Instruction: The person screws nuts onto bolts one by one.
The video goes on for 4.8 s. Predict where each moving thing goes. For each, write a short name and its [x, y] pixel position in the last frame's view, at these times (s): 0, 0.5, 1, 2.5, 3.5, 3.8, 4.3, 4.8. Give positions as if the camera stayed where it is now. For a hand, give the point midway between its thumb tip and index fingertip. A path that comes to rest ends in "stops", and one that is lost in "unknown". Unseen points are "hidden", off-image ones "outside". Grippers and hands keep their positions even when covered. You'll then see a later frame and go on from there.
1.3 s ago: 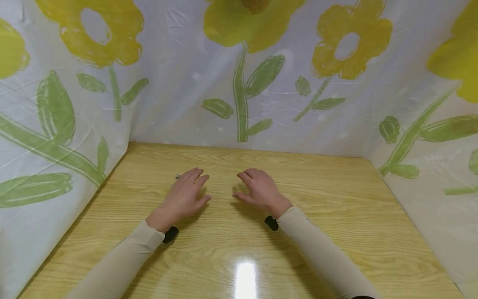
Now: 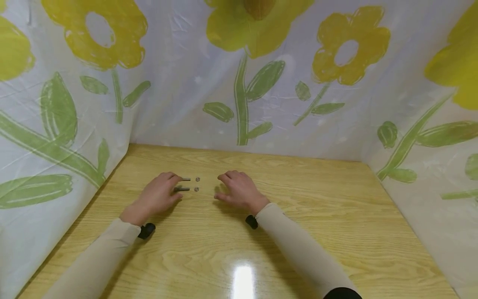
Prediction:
silver hex nut: [196, 189] [196, 189] [196, 189] [196, 189] [196, 189] [196, 190] [201, 188] [215, 185]
right hand: [213, 187] [208, 186] [205, 186] [193, 188] [191, 191] [192, 191] [198, 189] [210, 186]

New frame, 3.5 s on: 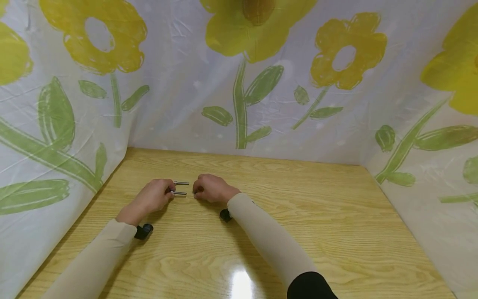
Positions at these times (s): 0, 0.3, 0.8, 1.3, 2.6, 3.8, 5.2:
silver bolt: [178, 194] [178, 193] [182, 194] [190, 195] [222, 197] [236, 195] [237, 193]
silver hex nut: [195, 194] [195, 194] [200, 192] [214, 189] [242, 191] stops
left hand: [171, 193] [171, 193] [175, 194] [182, 193] [214, 198] [227, 196] [227, 195]
right hand: [190, 195] [190, 196] [197, 193] [209, 190] [236, 192] stops

